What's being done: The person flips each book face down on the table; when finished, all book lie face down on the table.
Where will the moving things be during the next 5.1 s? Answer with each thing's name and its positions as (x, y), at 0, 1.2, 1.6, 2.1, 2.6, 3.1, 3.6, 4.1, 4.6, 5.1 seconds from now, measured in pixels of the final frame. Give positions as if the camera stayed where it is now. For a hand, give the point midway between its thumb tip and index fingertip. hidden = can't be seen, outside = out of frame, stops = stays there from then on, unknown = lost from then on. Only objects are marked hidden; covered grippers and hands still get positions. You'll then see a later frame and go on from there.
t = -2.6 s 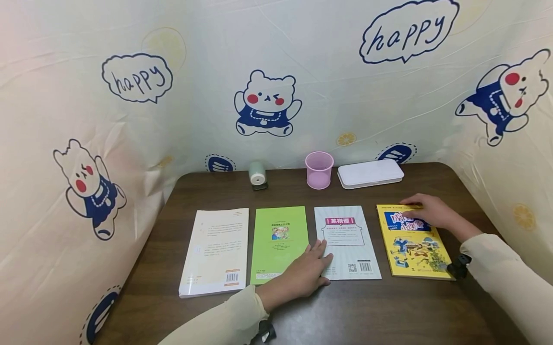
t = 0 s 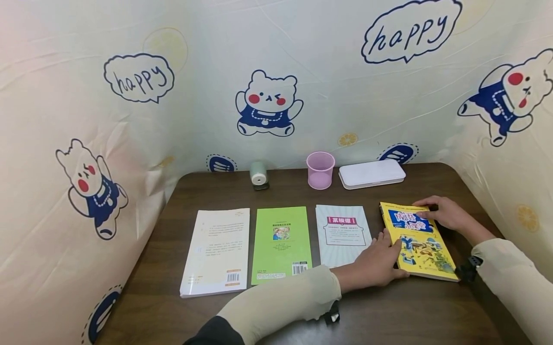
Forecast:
yellow book: (417, 240) (411, 230) (404, 228) (397, 222) (396, 223) (408, 228) (415, 233) (418, 237) (415, 239) (413, 239)
left hand: (401, 258) (407, 239) (409, 238) (413, 240) (415, 240) (404, 261) (404, 271) (400, 273) stops
right hand: (408, 210) (394, 197) (387, 189) (385, 181) (388, 183) (400, 185) (408, 190) (416, 197) (414, 205) (412, 208)

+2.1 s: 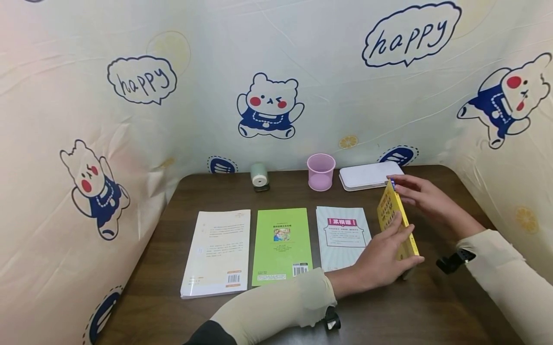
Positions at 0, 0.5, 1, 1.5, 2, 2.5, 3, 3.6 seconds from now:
yellow book: (397, 223) (396, 224) (408, 229) (415, 235) (418, 238) (415, 240) stops
left hand: (413, 241) (415, 241) (404, 262) (404, 272) (401, 274) (400, 275) (399, 274) (397, 264)
right hand: (385, 183) (388, 185) (400, 186) (408, 191) (415, 198) (414, 207) stops

